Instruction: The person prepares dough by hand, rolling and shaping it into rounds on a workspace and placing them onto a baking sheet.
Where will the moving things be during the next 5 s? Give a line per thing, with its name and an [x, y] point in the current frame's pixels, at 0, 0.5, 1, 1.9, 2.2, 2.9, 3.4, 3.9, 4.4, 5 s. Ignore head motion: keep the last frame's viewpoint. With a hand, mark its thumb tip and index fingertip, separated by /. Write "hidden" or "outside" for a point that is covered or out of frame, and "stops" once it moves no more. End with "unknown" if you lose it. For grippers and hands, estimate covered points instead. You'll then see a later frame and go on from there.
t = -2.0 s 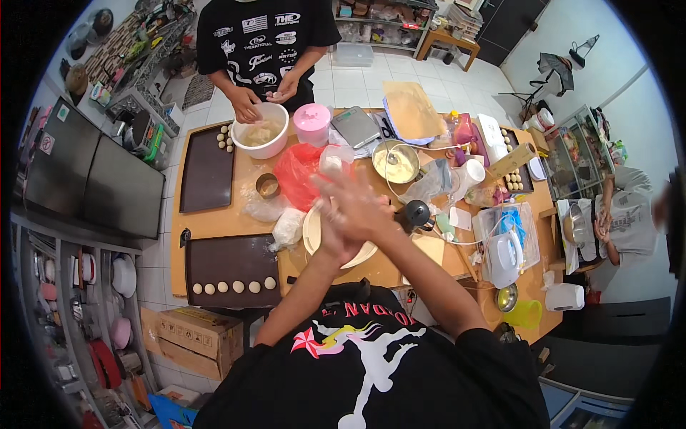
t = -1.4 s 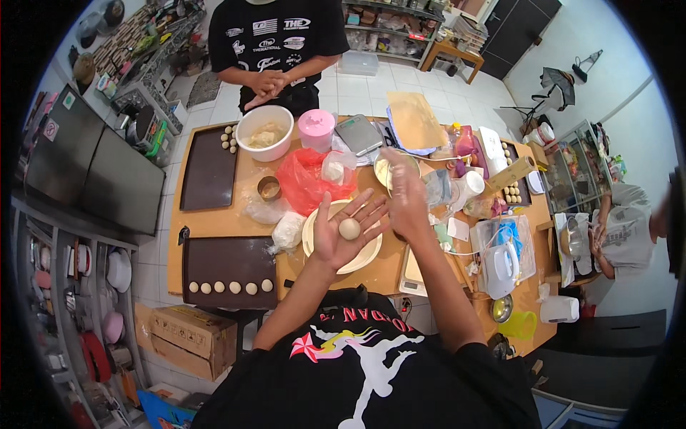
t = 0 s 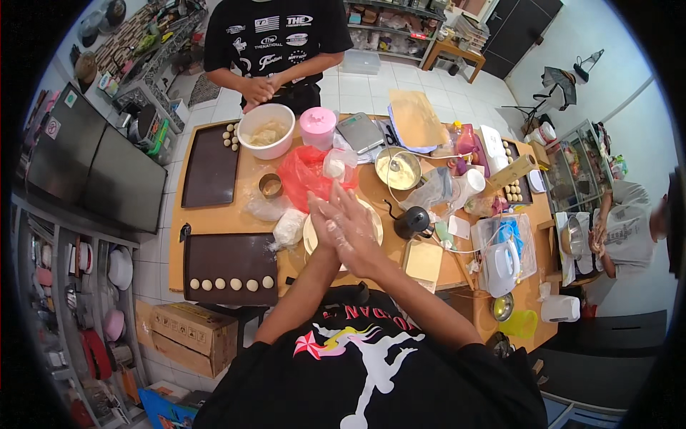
small dough ball: hidden [353, 232] hidden hidden hidden hidden [349, 230] [350, 231] [351, 231] [340, 239]
left hand: [313, 195]/[349, 181] [334, 198]/[371, 192] [331, 196]/[374, 192] [324, 205]/[363, 193] [331, 205]/[367, 196] [321, 199]/[357, 189] [329, 194]/[366, 186] [310, 195]/[360, 183] [321, 194]/[365, 191] [312, 191]/[341, 178]
right hand: [338, 216]/[333, 193] [361, 198]/[353, 177] [337, 219]/[330, 195] [334, 213]/[324, 192] [342, 201]/[337, 183] unknown

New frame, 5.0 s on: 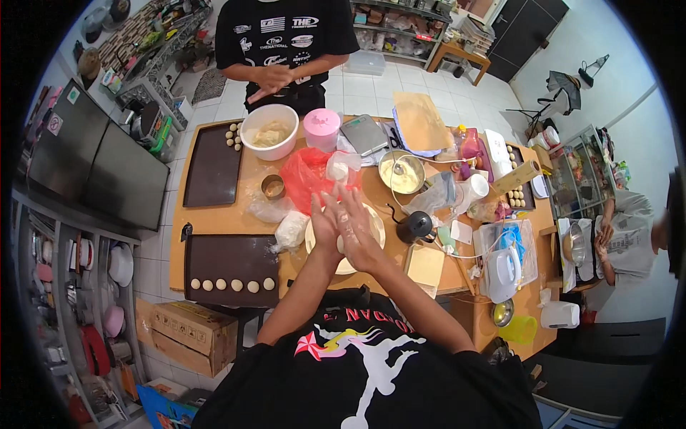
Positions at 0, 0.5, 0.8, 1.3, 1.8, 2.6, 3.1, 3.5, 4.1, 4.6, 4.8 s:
small dough ball: [342, 245] hidden hidden hidden hidden hidden [363, 238] [397, 247] [419, 259] [431, 264] [426, 267]
left hand: [315, 195]/[344, 183] [334, 199]/[357, 182] [327, 199]/[362, 183] [315, 196]/[342, 181] [332, 200]/[372, 193] [352, 208]/[377, 203] [358, 208]/[372, 212] [394, 216]/[419, 221] [423, 229]/[439, 236] [415, 243]/[418, 245] [411, 246]/[412, 247]
right hand: [344, 211]/[338, 188] [349, 197]/[349, 173] [342, 200]/[341, 175] [344, 212]/[338, 190] [332, 211]/[327, 183] [327, 231]/[322, 204] [398, 233]/[397, 221] [400, 262]/[403, 240] [417, 272]/[424, 253] [426, 271]/[434, 263] [422, 273]/[430, 265]

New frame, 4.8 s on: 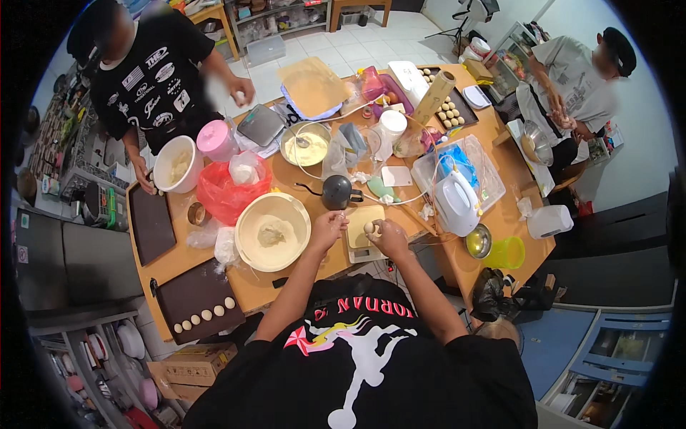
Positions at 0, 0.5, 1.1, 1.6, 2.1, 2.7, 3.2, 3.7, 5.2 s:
small dough ball: [370, 228] [370, 227] [364, 227] [364, 227] [365, 228] [369, 226] [340, 224] [279, 241] [273, 240]
left hand: [343, 213]/[347, 214] [344, 212]/[348, 214] [339, 211]/[346, 212] [343, 210]/[348, 214] [343, 210]/[347, 214] [333, 212]/[338, 215] [323, 212]/[333, 214] [263, 231]/[274, 234] [263, 224]/[277, 225]
right hand: [369, 236]/[375, 224] [373, 235]/[382, 222] [384, 232]/[391, 224] [381, 234]/[386, 227] [370, 238]/[374, 221] [368, 231]/[371, 219] [339, 232]/[341, 217] [291, 237]/[293, 225] [288, 224]/[287, 224]

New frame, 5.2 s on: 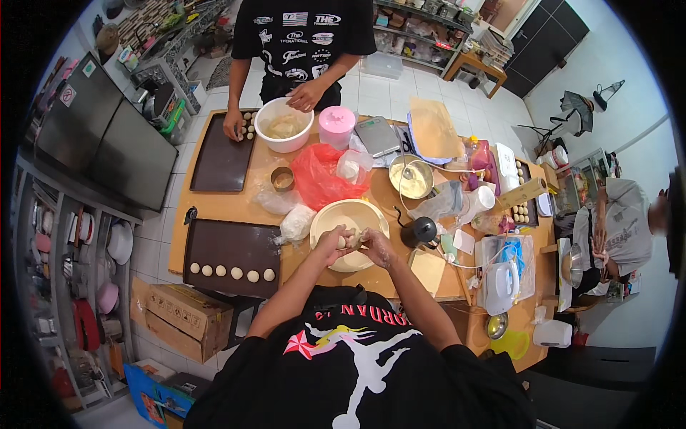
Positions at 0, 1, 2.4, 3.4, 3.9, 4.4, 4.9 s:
small dough ball: [343, 241] [342, 231] [349, 224] [342, 222] [353, 224] stops
left hand: [343, 224]/[354, 231] [338, 213]/[350, 219] [349, 196]/[354, 190] [339, 192]/[355, 202] [349, 202]/[358, 198] [341, 207]/[371, 201] [348, 206]/[352, 193]
right hand: [365, 236]/[365, 235] [347, 236]/[351, 231] [383, 200]/[372, 200] [387, 190]/[368, 194] [384, 189]/[368, 187] [337, 216]/[337, 194] [363, 211]/[365, 192]

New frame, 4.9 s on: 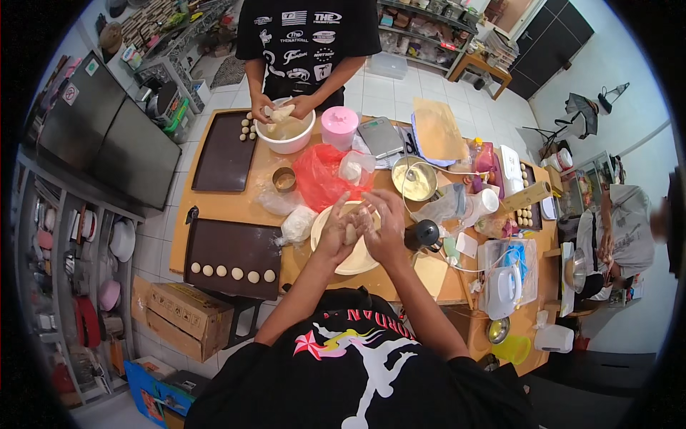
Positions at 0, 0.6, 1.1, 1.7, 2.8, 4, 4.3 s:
left hand: [348, 208]/[353, 195] [328, 203]/[367, 202] [337, 205]/[376, 206] [326, 198]/[369, 203] [321, 204]/[362, 204] [315, 199]/[366, 201] [313, 198]/[356, 197]
right hand: [363, 214]/[365, 194] [340, 225]/[346, 199] [336, 234]/[337, 208] [341, 231]/[345, 209] [334, 234]/[341, 211] [332, 235]/[337, 209] [340, 233]/[349, 205]

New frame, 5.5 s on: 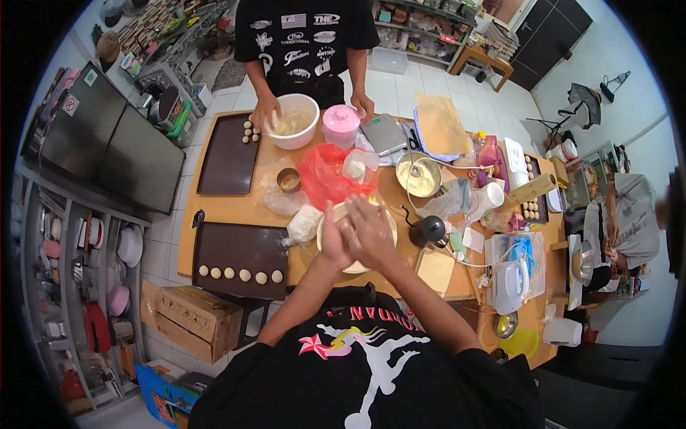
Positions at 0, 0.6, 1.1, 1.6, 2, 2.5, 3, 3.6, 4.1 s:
small dough ball: hidden hidden hidden hidden [354, 230] [348, 228] [343, 226] [362, 217] [362, 211]
left hand: [327, 201]/[370, 201] [333, 203]/[379, 201] [345, 205]/[368, 200] [339, 206]/[375, 201] [340, 198]/[371, 195] [322, 206]/[366, 190] [327, 199]/[352, 197] [359, 218]/[363, 209] [351, 211]/[353, 207]
right hand: [339, 229]/[347, 199] [341, 231]/[345, 201] [347, 228]/[345, 203] [342, 225]/[342, 197] [377, 196]/[367, 172] [326, 224]/[333, 192] [365, 207]/[360, 190] [367, 219]/[364, 211] [377, 210]/[376, 205]

